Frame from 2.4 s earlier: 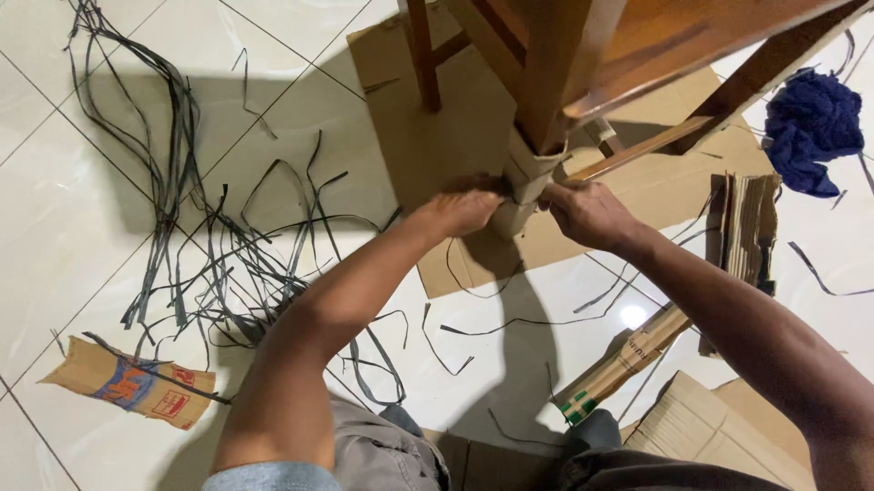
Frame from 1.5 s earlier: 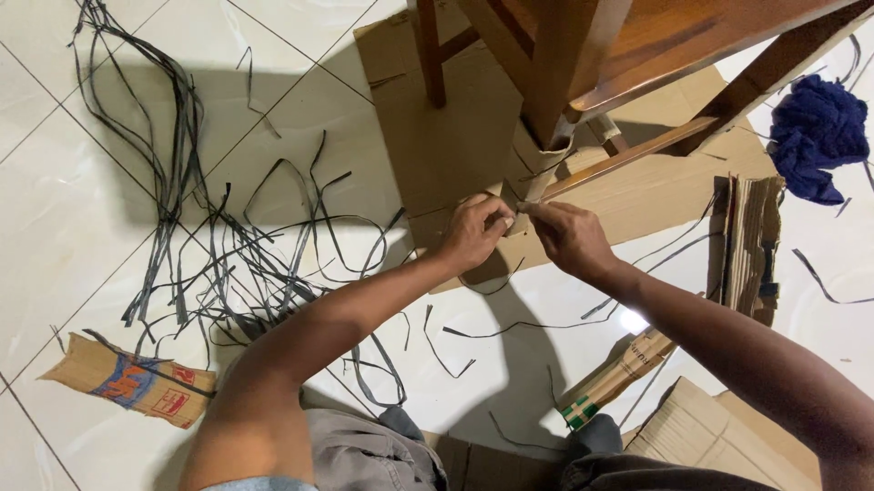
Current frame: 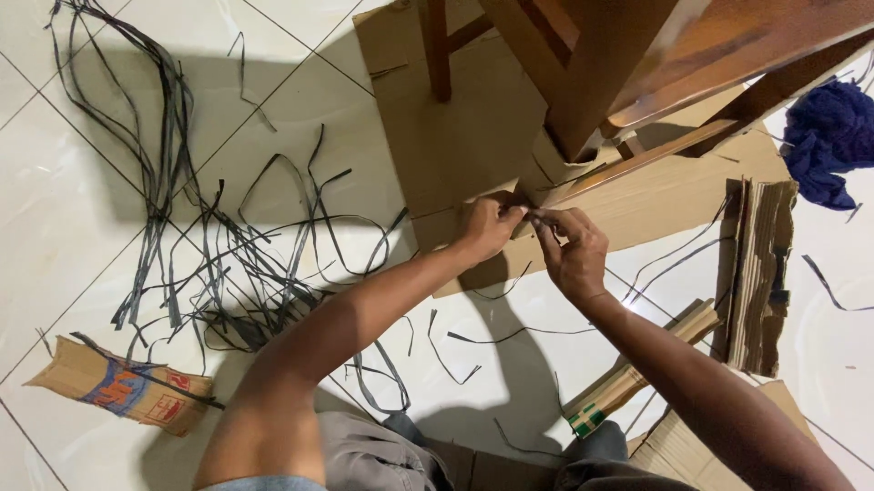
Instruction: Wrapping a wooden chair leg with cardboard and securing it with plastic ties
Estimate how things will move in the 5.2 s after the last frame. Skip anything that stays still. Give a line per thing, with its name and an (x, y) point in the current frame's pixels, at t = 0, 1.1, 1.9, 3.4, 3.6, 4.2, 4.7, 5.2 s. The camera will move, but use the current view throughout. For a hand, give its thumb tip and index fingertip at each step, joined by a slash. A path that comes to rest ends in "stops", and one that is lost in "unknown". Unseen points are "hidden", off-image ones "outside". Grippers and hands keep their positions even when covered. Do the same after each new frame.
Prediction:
left hand: (515, 211)/(508, 225) (520, 206)/(506, 226) (520, 212)/(519, 219) (518, 209)/(520, 213) (517, 210)/(517, 212) (516, 203)/(496, 222) stops
right hand: (537, 220)/(537, 217) (528, 212)/(541, 218) (523, 221)/(528, 211) (521, 216)/(526, 208) (519, 217)/(525, 209) (528, 231)/(540, 226) (521, 238)/(528, 239) (519, 244)/(520, 253)

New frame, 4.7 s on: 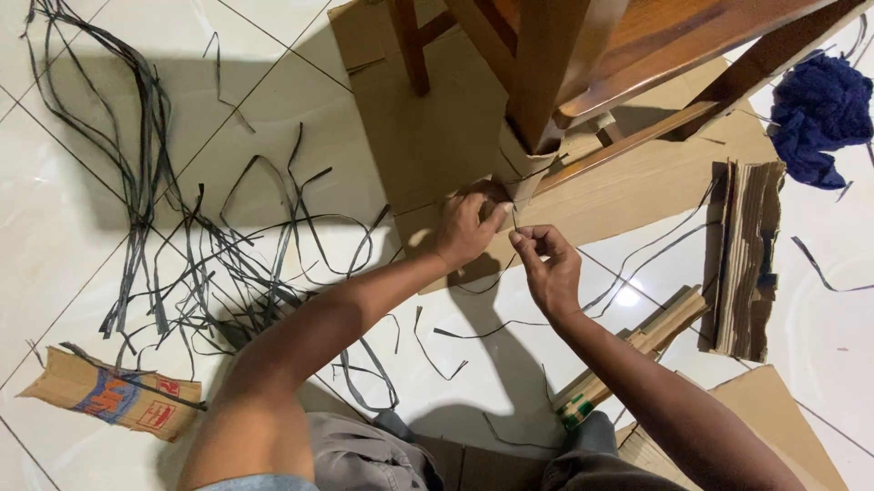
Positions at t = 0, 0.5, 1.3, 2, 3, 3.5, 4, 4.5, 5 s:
black plastic tie: hidden hidden hidden hidden (265, 276) (224, 237) (343, 229) (456, 236) (523, 270)
left hand: (502, 203)/(487, 219) (498, 198)/(481, 218) (363, 229)/(364, 222) (334, 300)/(335, 288) (279, 281)/(271, 275) (227, 235)/(217, 226) (309, 208)/(304, 193) (456, 255)/(451, 239) (476, 307)/(479, 302)
right hand: (509, 236)/(516, 237) (506, 242)/(509, 251) (471, 295)/(470, 292) (462, 303)/(455, 293) (453, 319)/(423, 293) (449, 315)/(421, 295) (408, 253)/(408, 255) (455, 215)/(461, 225) (565, 199)/(564, 213)

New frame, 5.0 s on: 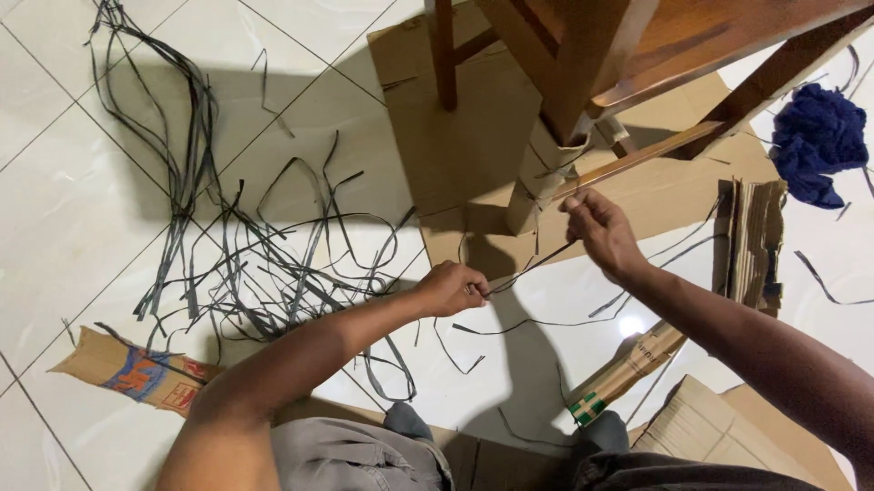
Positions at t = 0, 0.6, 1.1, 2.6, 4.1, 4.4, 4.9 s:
black plastic tie: (530, 267) (542, 208) (531, 206) (505, 236) (514, 236) stops
left hand: (482, 303)/(485, 299) (470, 232)/(473, 226) (491, 194)/(494, 192) (499, 241)/(501, 238) (508, 250)/(510, 242) (507, 243)/(506, 233) (505, 238)/(506, 237)
right hand: (572, 198)/(571, 211) (575, 233)/(573, 237) (537, 206)/(539, 209) (513, 257)/(513, 256) (512, 226)/(515, 228) (515, 238)/(520, 236) (529, 251)/(523, 239)

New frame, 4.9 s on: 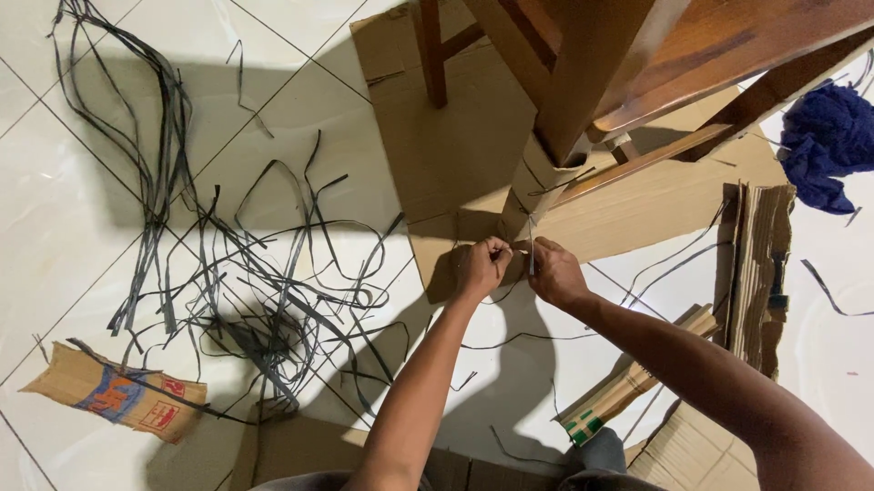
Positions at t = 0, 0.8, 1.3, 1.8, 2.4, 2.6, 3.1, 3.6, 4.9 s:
black plastic tie: (518, 251) (518, 246) (520, 245) (521, 243) (522, 244) (519, 244) (510, 238) (509, 238) (516, 231)
left hand: (507, 254)/(508, 253) (511, 247)/(508, 250) (510, 239)/(509, 237) (513, 239)/(508, 239) (509, 256)/(513, 241) (508, 256)/(510, 248) (489, 240)/(484, 241) (480, 238)/(474, 233) (479, 231)/(478, 233)
right hand: (532, 269)/(526, 256) (521, 257)/(521, 256) (519, 249)/(521, 254) (519, 247)/(520, 257) (521, 247)/(521, 257) (520, 249)/(520, 255) (518, 249)/(524, 249) (534, 251)/(534, 247) (535, 241)/(535, 239)

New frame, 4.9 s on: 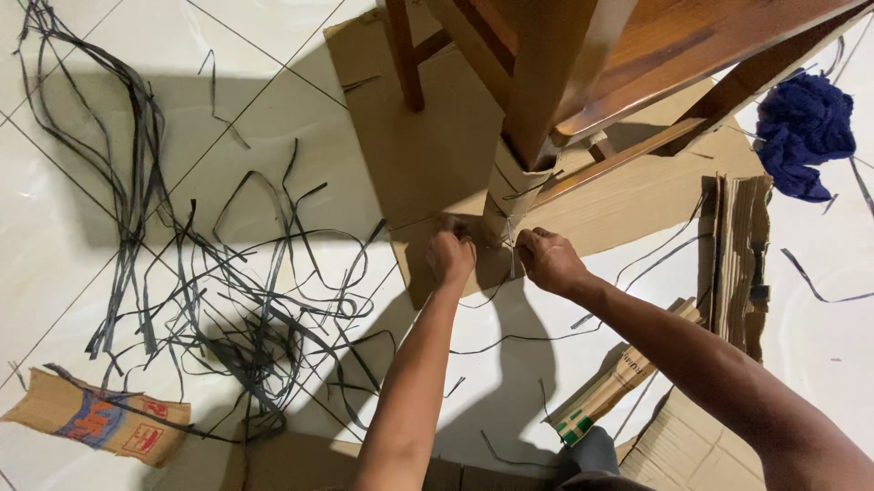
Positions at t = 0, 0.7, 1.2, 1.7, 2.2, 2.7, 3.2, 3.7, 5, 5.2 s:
left hand: (465, 243)/(464, 245) (471, 243)/(468, 244) (481, 252)/(481, 254) (491, 258)/(491, 260) (472, 244)/(474, 244) (490, 248)/(490, 252) (493, 245)/(491, 252) (489, 245)/(491, 248) stops
right hand: (520, 252)/(520, 250) (524, 253)/(519, 250) (515, 257)/(505, 253) (497, 255)/(496, 251) (494, 253)/(495, 251) (497, 255)/(498, 253) (499, 255)/(499, 256) (497, 251)/(503, 254) (496, 248)/(500, 249) (497, 247)/(500, 248)

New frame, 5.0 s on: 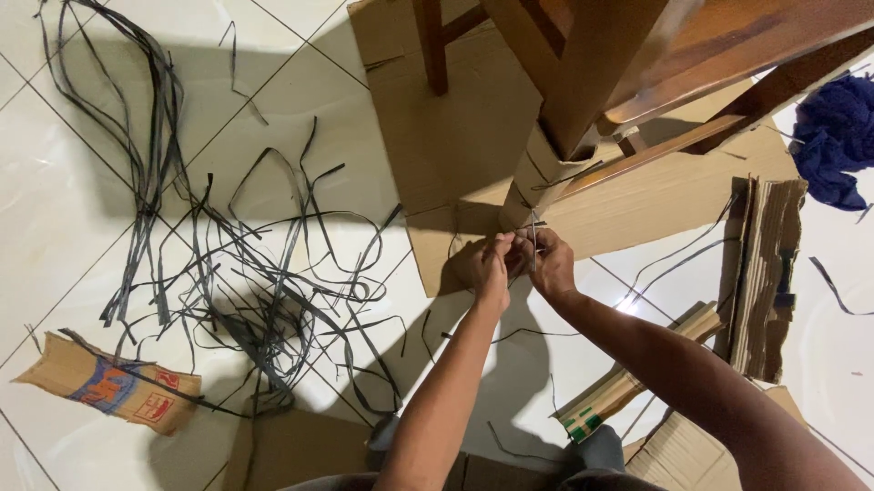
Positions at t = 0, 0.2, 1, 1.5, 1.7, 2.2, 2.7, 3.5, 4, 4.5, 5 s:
black plastic tie: (524, 232) (523, 232) (524, 232) (520, 237) (518, 236) (519, 231) (516, 230) (519, 238) (520, 237) (526, 235) (539, 248)
left hand: (506, 240)/(511, 237) (508, 241)/(509, 233) (501, 240)/(510, 237) (501, 243)/(511, 236) (507, 242)/(509, 235) (511, 238)/(514, 235) (502, 234)/(503, 234) (501, 230)/(497, 236) (503, 228)/(496, 235) (497, 223)/(494, 227) (452, 120)/(448, 110)
right hand: (516, 238)/(519, 239) (517, 238)/(519, 238) (514, 233)/(517, 238) (516, 233)/(516, 244) (517, 231)/(517, 245) (515, 228)/(516, 246) (516, 233)/(518, 242) (531, 249)/(531, 244) (532, 255)/(532, 252) (544, 261)/(544, 262) (623, 204)/(620, 207)

